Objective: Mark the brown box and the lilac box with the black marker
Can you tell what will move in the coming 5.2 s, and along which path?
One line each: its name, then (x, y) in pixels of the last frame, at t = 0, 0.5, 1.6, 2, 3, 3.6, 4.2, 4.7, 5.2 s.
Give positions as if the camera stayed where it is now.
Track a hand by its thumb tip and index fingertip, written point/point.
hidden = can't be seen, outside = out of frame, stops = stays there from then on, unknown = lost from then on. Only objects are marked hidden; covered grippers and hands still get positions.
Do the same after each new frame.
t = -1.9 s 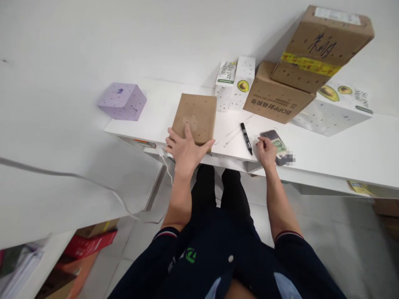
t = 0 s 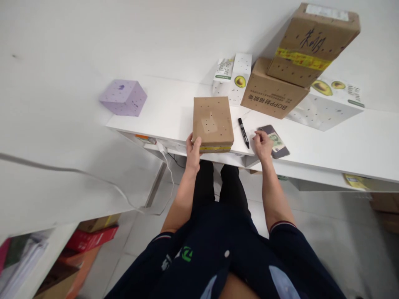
small brown box with yellow tape: (213, 124) (211, 123) (189, 93) (204, 120) (205, 135) (207, 135) (212, 128) (215, 129) (216, 124)
black marker: (243, 133) (243, 133) (243, 133) (243, 133) (243, 133) (243, 133) (243, 133) (257, 128) (276, 122)
left hand: (199, 136)/(194, 133) (199, 143)/(192, 137) (195, 143)/(166, 125) (207, 152)/(196, 132) (170, 153)/(175, 144) (174, 145)/(178, 146) (188, 152)/(186, 144) (192, 148)/(179, 136) (207, 133)/(197, 120)
right hand: (257, 135)/(254, 133) (241, 136)/(247, 135) (245, 132)/(250, 132) (248, 130)/(251, 133) (235, 146)/(235, 143) (242, 146)/(235, 146) (237, 150)/(235, 143) (245, 146)/(245, 140) (248, 133)/(249, 135)

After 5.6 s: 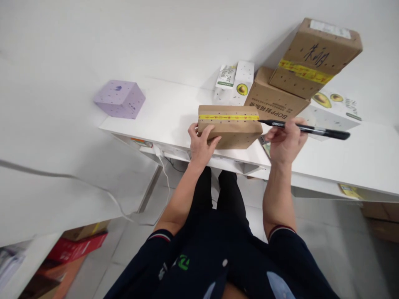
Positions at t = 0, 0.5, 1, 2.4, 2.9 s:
black marker: (304, 129) (248, 112) (245, 113) (250, 147) (250, 147)
smartphone with banknote in case: (266, 146) (266, 146) (266, 146) (269, 144) (275, 161)
right hand: (288, 118)/(285, 125) (225, 114)/(226, 119) (222, 117)/(227, 118) (264, 146)/(274, 141) (274, 162)/(278, 156)

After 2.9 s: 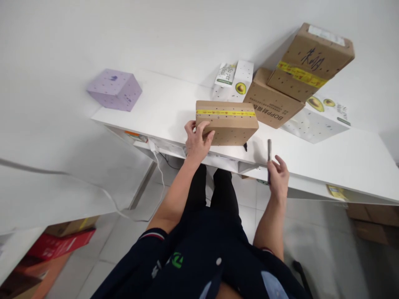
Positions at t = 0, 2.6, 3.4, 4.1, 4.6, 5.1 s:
small brown box with yellow tape: (226, 122) (227, 119) (225, 123) (171, 110) (200, 81) (199, 82)
smartphone with banknote in case: (269, 160) (223, 157) (267, 147) (270, 153) stops
left hand: (214, 133)/(207, 123) (211, 134)/(207, 124) (205, 137)/(193, 100) (173, 128)/(133, 101) (202, 97)/(181, 74) (128, 95)/(94, 83)
right hand: (268, 161)/(272, 156) (239, 149)/(213, 146) (262, 152)/(274, 144) (237, 141)/(237, 137) (235, 142)/(233, 142) (234, 142)/(232, 142)

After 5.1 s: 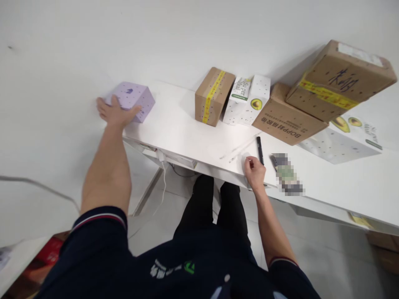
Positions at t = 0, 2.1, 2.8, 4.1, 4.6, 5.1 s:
lilac box: (132, 101) (228, 151) hidden (226, 155) (223, 148) (223, 153)
left hand: (143, 107)/(111, 96) (215, 158)/(202, 144) unknown
right hand: (248, 160)/(245, 159) (252, 160)/(249, 159) (252, 160)/(248, 159) (252, 160)/(249, 159) (252, 160)/(249, 159) (261, 157)/(259, 154)

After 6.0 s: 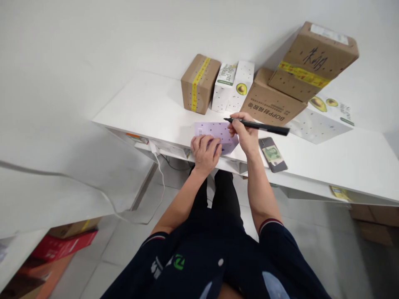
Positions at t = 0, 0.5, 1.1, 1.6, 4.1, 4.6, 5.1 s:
black marker: (257, 126) (244, 127) (252, 127) (240, 141) hidden hidden hidden
smartphone with banknote in case: (272, 154) (272, 154) (272, 154) (272, 154) (223, 161) (221, 161) (228, 159)
right hand: (234, 117)/(232, 120) (225, 122)/(226, 130) (235, 117)/(233, 126) (245, 138)/(240, 129) (236, 155)/(210, 153) (235, 154)/(209, 151) (241, 153)/(219, 149)

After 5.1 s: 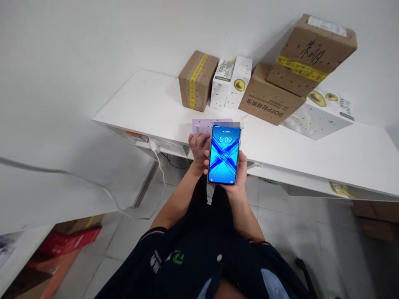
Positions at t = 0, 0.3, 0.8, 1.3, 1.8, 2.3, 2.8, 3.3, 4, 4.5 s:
small brown box with yellow tape: (198, 81) (198, 81) (198, 81) (198, 81) (198, 81) (198, 81) (198, 81) (196, 76) (193, 126) (194, 125)
lilac box: hidden (213, 131) (214, 132) (212, 134) (213, 134) (156, 112) (138, 95) (113, 71) stops
smartphone with banknote in case: (224, 154) (239, 151) (265, 150) (262, 142) (260, 142) (264, 146) stops
right hand: (238, 148)/(216, 144) (254, 146)/(231, 142) (276, 146)/(257, 143) (258, 148)/(265, 143) (255, 146)/(261, 141) (244, 142)/(244, 141) (245, 144)/(242, 145) stops

